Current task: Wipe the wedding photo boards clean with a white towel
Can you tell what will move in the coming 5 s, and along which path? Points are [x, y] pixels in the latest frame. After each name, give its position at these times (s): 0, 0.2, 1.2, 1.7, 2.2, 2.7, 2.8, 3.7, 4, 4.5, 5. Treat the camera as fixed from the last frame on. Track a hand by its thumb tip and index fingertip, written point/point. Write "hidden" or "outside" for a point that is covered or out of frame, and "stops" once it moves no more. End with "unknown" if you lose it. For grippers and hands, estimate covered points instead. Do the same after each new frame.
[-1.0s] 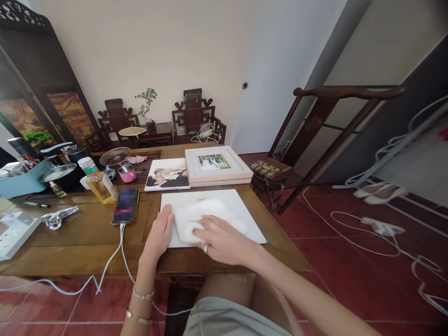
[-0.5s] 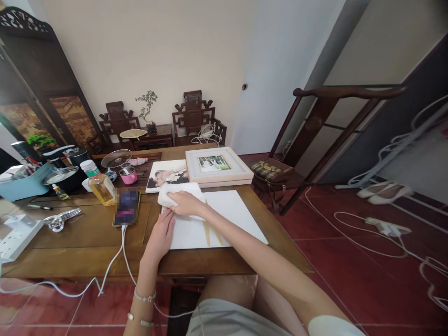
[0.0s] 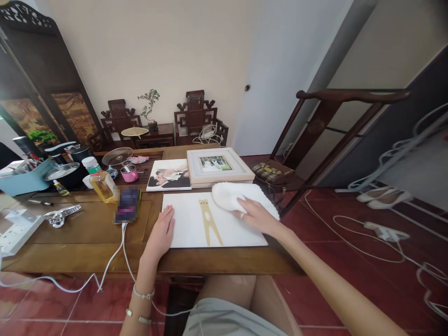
white towel: [244, 202] [258, 228] [260, 234] [233, 197] [261, 238] [233, 198] [235, 203] [232, 198] [242, 222] [228, 210] [233, 232]
right hand: [236, 211]/[234, 211] [261, 250]/[253, 249] [260, 259]/[254, 261] [227, 207]/[224, 210] [265, 266]/[252, 265] [225, 209]/[220, 210] [227, 215]/[222, 215] [225, 207]/[223, 209] [241, 239]/[234, 239] [223, 222]/[224, 226] [238, 258]/[221, 255]

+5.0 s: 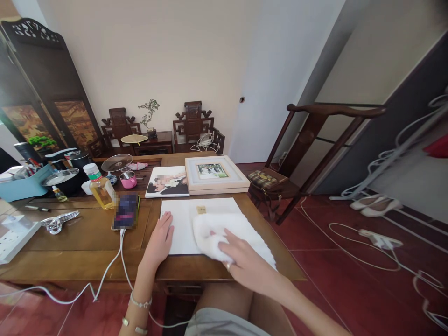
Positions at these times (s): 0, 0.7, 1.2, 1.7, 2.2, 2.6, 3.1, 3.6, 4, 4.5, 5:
white towel: [230, 238] [206, 208] [208, 237] [199, 223] [205, 219] [193, 227] [198, 206] [199, 201] [240, 207] [239, 220] [234, 208]
left hand: [173, 227]/[176, 216] [173, 226]/[176, 216] [172, 227]/[176, 216] [171, 227]/[176, 215] [172, 226]/[176, 215] [163, 217]/[165, 206] [174, 225]/[176, 217] stops
right hand: [235, 264]/[219, 262] [201, 223]/[192, 222] [213, 262]/[199, 261] [194, 240]/[182, 237] [198, 238]/[189, 233] [191, 254]/[182, 257] [191, 214]/[188, 216] [190, 204]/[188, 204] [234, 219]/[231, 222] [241, 236]/[239, 236] [231, 218]/[233, 221]

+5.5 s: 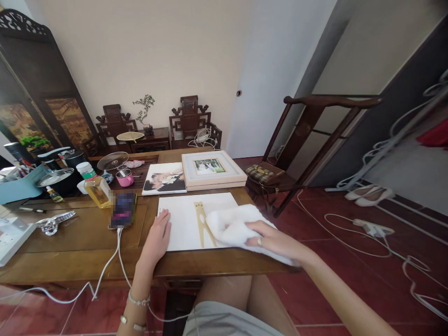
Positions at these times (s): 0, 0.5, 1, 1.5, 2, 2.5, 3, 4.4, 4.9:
white towel: [244, 230] [230, 206] [242, 227] [222, 211] [224, 223] [212, 213] [201, 210] [190, 235] [192, 205]
right hand: [248, 242]/[240, 238] [223, 216]/[226, 218] [242, 241]/[245, 244] [217, 229]/[209, 229] [224, 241]/[215, 244] [202, 234]/[194, 231] [194, 227]/[188, 226] [181, 265]/[176, 264] [182, 206]/[180, 210]

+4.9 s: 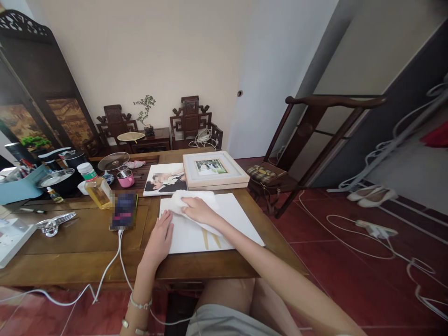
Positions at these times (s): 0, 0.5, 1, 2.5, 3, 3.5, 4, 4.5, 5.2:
white towel: [194, 206] [213, 200] [253, 232] [226, 201] [233, 225] [217, 220] [214, 209] [220, 244] [207, 237]
right hand: [184, 208]/[181, 211] [208, 202]/[204, 205] [257, 256]/[249, 250] [218, 208]/[219, 211] [238, 240]/[238, 243] [219, 239]/[210, 242] [211, 221]/[208, 225] [221, 275]/[210, 280] [200, 266]/[189, 263]

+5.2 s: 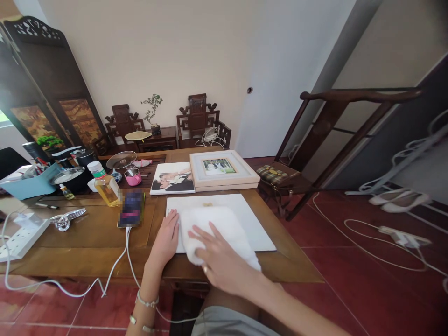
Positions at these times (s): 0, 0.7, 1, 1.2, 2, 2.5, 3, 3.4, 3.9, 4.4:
white towel: [215, 237] [201, 210] [208, 238] [214, 218] [230, 200] [265, 237] [238, 198] [267, 242] [241, 203] [270, 239]
left hand: [178, 224]/[182, 214] [173, 218]/[173, 206] [174, 218]/[176, 207] [181, 224]/[183, 215] stops
right hand: [207, 266]/[196, 263] [190, 228]/[183, 225] [209, 265]/[201, 270] [212, 235]/[209, 239] [225, 202]/[224, 207] [271, 259]/[259, 251] [233, 204]/[235, 207] [273, 267]/[262, 262] [241, 221]/[226, 220] [283, 264]/[269, 276]

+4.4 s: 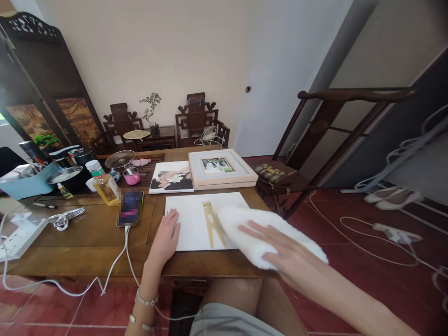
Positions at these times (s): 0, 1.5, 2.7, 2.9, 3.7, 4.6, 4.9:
white towel: [267, 236] [226, 225] [212, 224] [203, 203] [212, 210] [210, 209] [185, 198]
right hand: [280, 260]/[266, 272] [229, 255]/[212, 251] [203, 247]/[192, 241] [194, 221]/[186, 214] [205, 232]/[195, 227] [206, 226]/[197, 224] [176, 208]/[169, 207]

